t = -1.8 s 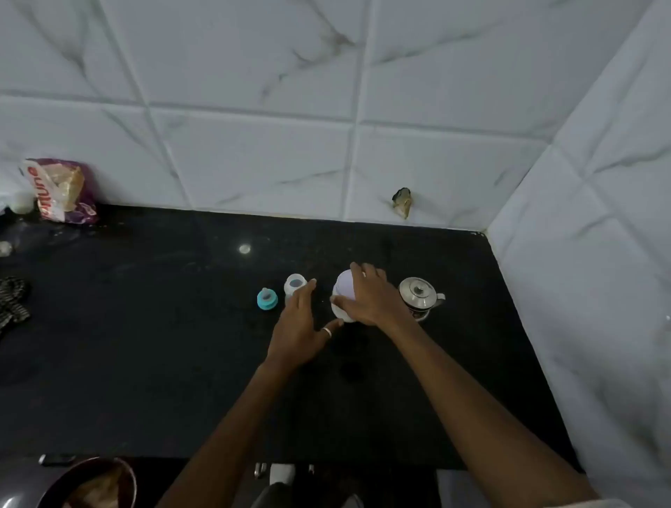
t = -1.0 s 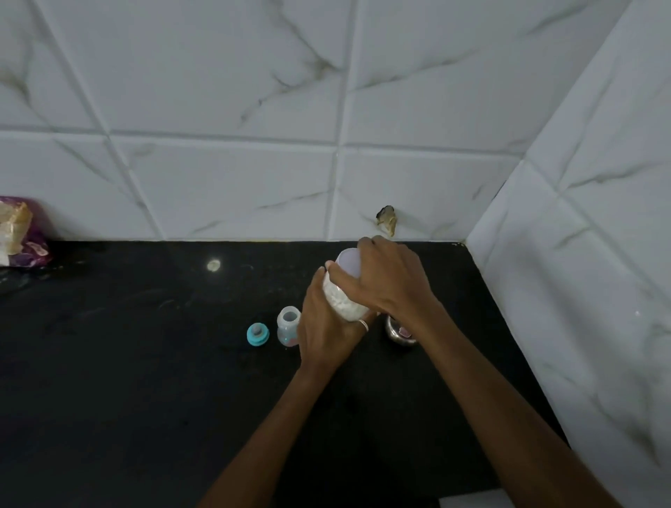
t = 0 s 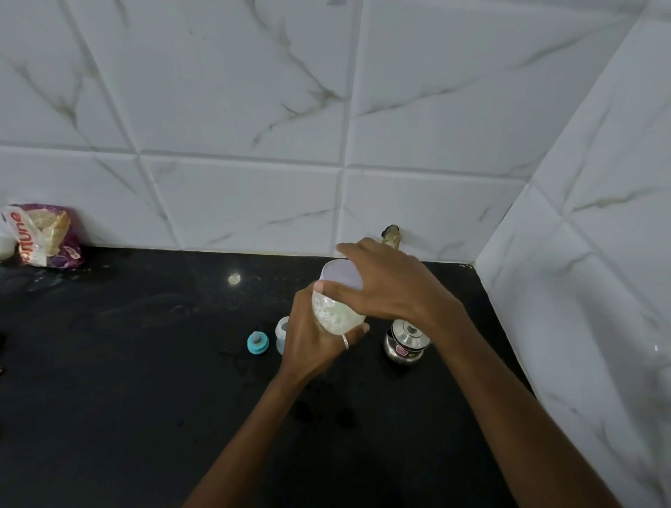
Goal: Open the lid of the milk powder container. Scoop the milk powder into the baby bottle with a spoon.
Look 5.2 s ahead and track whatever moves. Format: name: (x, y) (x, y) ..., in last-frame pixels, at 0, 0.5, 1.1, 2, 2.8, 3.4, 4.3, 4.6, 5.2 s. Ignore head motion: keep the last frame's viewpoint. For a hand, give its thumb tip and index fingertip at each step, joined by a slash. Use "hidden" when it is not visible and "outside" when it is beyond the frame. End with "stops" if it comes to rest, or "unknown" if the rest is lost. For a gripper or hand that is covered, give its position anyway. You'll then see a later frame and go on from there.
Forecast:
clear milk powder jar: (338, 309) (338, 308) (332, 310) (324, 320) (315, 375) (326, 376) (322, 362) stops
round lavender jar lid: (344, 277) (346, 276) (340, 284) (383, 292) (379, 401) stops
pale green measuring spoon: hidden hidden hidden (333, 311) (325, 365) (338, 373) (331, 354) (329, 362) (346, 345)
left hand: (368, 323)/(334, 284) (367, 327)/(328, 285) (360, 333)/(329, 283) (351, 342)/(326, 302) (344, 399)/(319, 358) (346, 392)/(329, 349) (332, 392)/(312, 341) (329, 394)/(312, 340) (331, 388)/(310, 340)
right hand: (322, 284)/(338, 249) (321, 279)/(358, 254) (332, 302)/(324, 258) (370, 302)/(388, 264) (361, 412)/(381, 380) (343, 364)/(339, 354) (357, 366)/(344, 364) (341, 364)/(332, 364) (371, 343)/(368, 337)

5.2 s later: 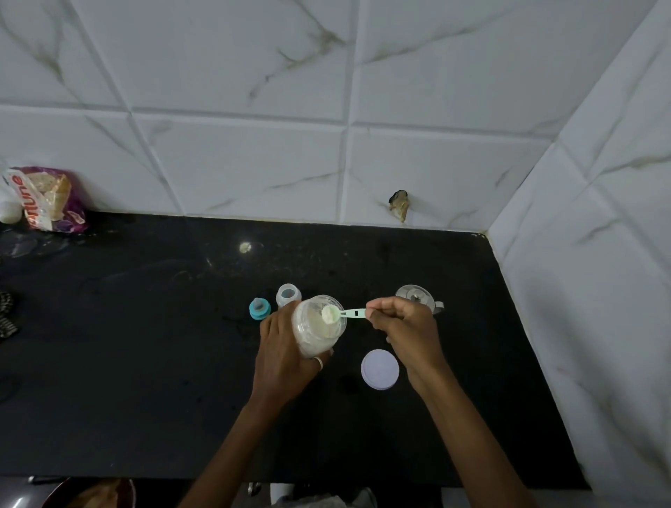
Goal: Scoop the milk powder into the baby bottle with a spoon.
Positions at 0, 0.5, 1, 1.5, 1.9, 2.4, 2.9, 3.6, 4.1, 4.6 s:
clear milk powder jar: (318, 326) (345, 299) (353, 302) stops
pale green measuring spoon: (344, 313) (385, 272) (386, 271) (371, 268) (335, 273) (330, 261) (327, 200) (309, 221) (304, 221) (303, 225)
small clear baby bottle: (288, 297) (288, 297) (288, 297) (288, 297) (288, 297) (288, 294) (292, 240) stops
left hand: (329, 354)/(309, 307) (368, 326)/(349, 287) (373, 325)/(349, 286) (351, 350)/(316, 318) (297, 320)/(261, 292) (305, 298)/(287, 283) (313, 246)/(288, 220) (318, 246)/(286, 219) (320, 242)/(291, 217) (319, 246)/(293, 219)
right hand: (369, 312)/(366, 305) (411, 280)/(410, 271) (408, 280)/(407, 271) (394, 277)/(393, 268) (357, 282)/(355, 275) (354, 268)/(352, 261) (359, 207)/(359, 198) (342, 218)/(338, 212) (349, 225)/(338, 227) (334, 239)/(330, 235)

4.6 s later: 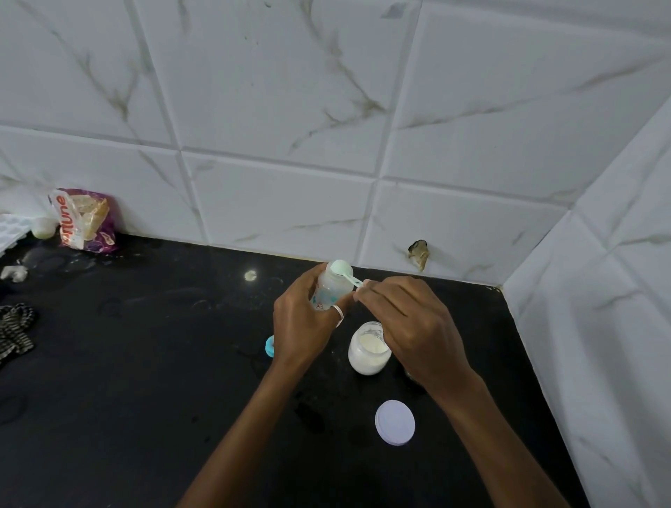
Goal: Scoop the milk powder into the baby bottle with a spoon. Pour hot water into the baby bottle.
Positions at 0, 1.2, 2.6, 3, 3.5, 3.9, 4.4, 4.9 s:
pale green measuring spoon: (348, 275) (371, 273) (375, 338) stops
small clear baby bottle: (331, 287) (334, 296) (334, 330) (348, 330) (362, 340) (377, 352) (388, 358) (384, 357)
left hand: (355, 294)/(331, 265) (357, 307)/(336, 278) (353, 345)/(337, 313) (369, 345)/(352, 311) (382, 355)/(367, 322) (397, 368)/(381, 332) (409, 373)/(388, 336) (404, 369)/(383, 334)
right hand: (379, 293)/(370, 286) (403, 277)/(404, 270) (382, 330)/(377, 321) (397, 329)/(395, 323) (431, 332)/(429, 332) (462, 338)/(458, 336) (462, 346)/(455, 357) (453, 344)/(459, 369)

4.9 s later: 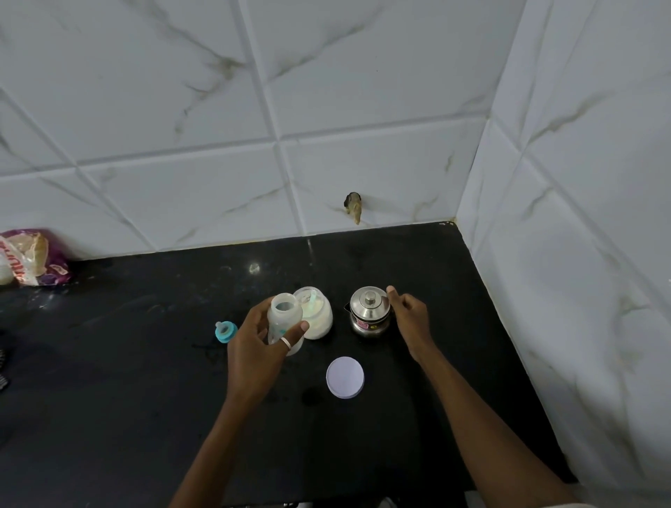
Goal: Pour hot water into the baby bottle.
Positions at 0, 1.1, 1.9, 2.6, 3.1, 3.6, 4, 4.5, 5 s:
small clear baby bottle: (285, 320) (272, 333) (255, 321) (243, 271) (223, 255) (216, 257) stops
small steel kettle: (369, 311) (368, 315) (355, 308) (304, 236) (266, 220) (251, 220) (247, 219) (243, 217) (243, 215)
left hand: (305, 328)/(281, 299) (292, 339)/(269, 310) (276, 327)/(253, 300) (264, 282)/(242, 253) (245, 264)/(218, 232) (237, 266)/(211, 233) stops
right hand: (388, 290)/(396, 313) (368, 308)/(393, 322) (357, 301)/(381, 312) (312, 195)/(338, 215) (246, 169)/(288, 180) (230, 175)/(280, 185) (226, 176)/(269, 183) (221, 174)/(262, 180) (218, 173)/(261, 173)

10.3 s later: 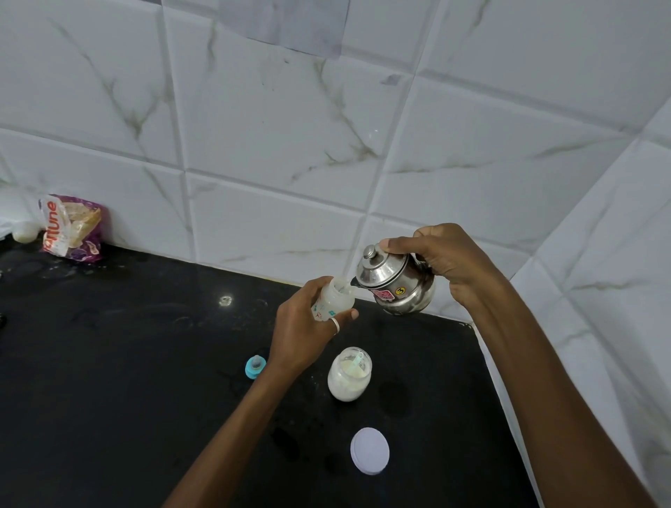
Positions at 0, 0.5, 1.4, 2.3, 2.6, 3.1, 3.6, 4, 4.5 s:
right hand: (382, 242)/(427, 255) (383, 242)/(426, 256) (383, 242)/(426, 257) (380, 244)/(419, 260) (380, 246)/(421, 262) (381, 246)/(422, 258) (382, 247)/(423, 260) (383, 245)/(424, 262) (405, 250)/(428, 267)

